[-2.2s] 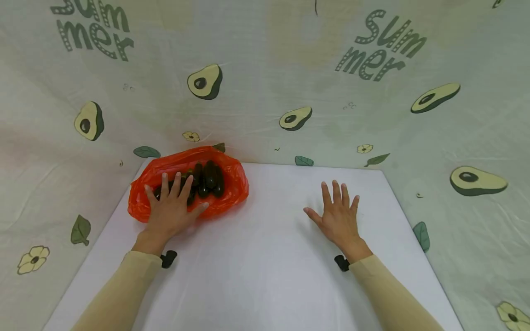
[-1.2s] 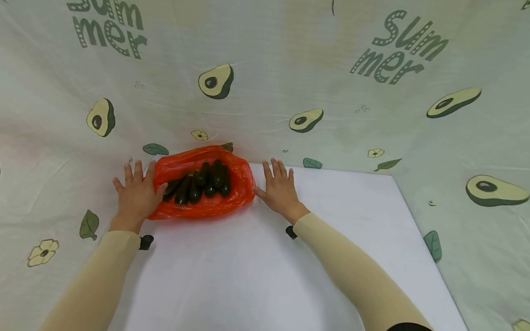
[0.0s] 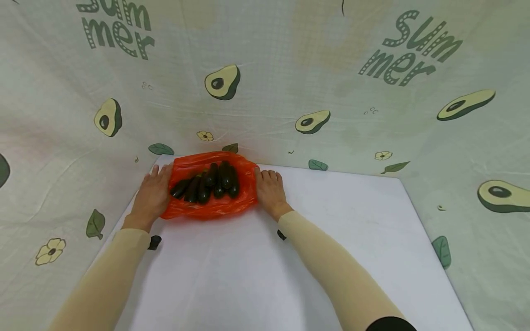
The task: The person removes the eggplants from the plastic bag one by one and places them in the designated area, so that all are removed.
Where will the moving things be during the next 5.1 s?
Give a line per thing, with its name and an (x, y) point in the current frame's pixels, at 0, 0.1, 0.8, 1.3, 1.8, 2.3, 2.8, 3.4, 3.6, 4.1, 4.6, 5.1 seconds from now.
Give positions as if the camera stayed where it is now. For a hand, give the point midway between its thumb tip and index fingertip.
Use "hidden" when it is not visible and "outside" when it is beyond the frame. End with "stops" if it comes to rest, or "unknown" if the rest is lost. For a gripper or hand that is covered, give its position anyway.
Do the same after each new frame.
orange plastic bag: (210, 186) (214, 186) (245, 191) (265, 199) (278, 207) stops
left hand: (165, 175) (169, 175) (204, 175) (224, 179) (231, 186) (235, 189) unknown
right hand: (259, 176) (264, 179) (298, 190) (320, 205) (338, 218) (336, 217) (336, 214) (336, 213) (336, 212) (336, 210) (323, 195) (297, 190)

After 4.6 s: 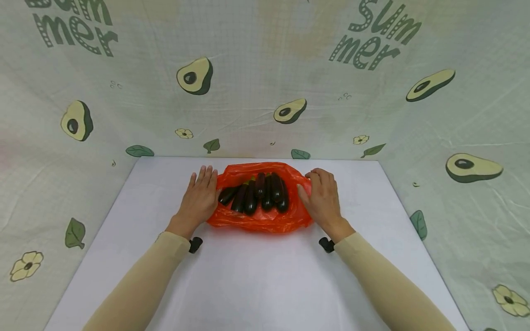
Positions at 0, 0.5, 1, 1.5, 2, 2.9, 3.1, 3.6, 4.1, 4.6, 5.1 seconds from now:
right hand: (304, 182) (279, 179) (271, 186) (274, 196) (275, 193) (275, 189) (274, 188) (275, 186) (278, 183) (283, 180) (287, 181)

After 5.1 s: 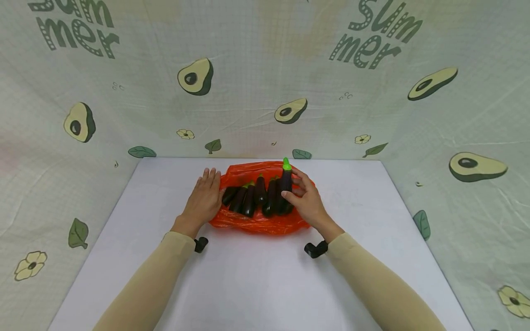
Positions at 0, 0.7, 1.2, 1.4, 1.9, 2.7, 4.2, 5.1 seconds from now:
dark purple eggplant: (286, 185) (301, 184) (321, 181) (330, 179) (333, 184) (328, 191) stops
right hand: (288, 181) (306, 176) (325, 171) (335, 169) (336, 173) (330, 181) (329, 183) (328, 178)

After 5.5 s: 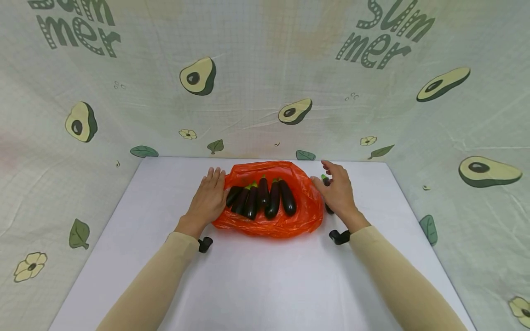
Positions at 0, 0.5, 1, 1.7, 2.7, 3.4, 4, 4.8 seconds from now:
dark purple eggplant: (287, 198) (287, 198) (287, 197) (285, 194) (282, 194) (287, 192) (292, 193) (323, 185)
right hand: (320, 170) (277, 185) (285, 188) (282, 192) (285, 199) (287, 190) (295, 190) (328, 180)

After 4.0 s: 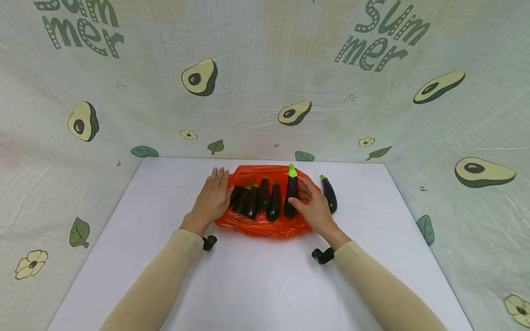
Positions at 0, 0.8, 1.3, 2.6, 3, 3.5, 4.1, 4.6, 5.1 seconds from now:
dark purple eggplant: (291, 193) (321, 185) (341, 184) (344, 189) (344, 192) stops
right hand: (295, 190) (327, 180) (346, 177) (349, 181) (349, 184) stops

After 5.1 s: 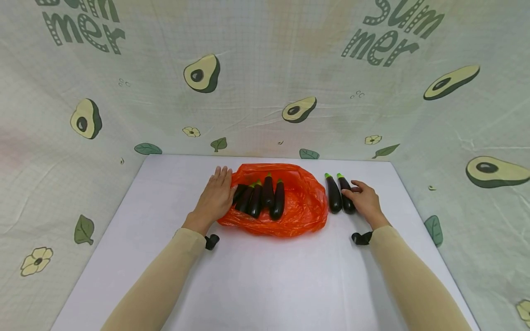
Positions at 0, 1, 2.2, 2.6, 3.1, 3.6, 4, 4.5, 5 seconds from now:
dark purple eggplant: (278, 200) (278, 200) (278, 200) (279, 199) (281, 197) (284, 197) (285, 198) (285, 193) (284, 190)
right hand: (352, 186) (354, 183) (279, 194) (275, 199) (279, 200) (286, 195) stops

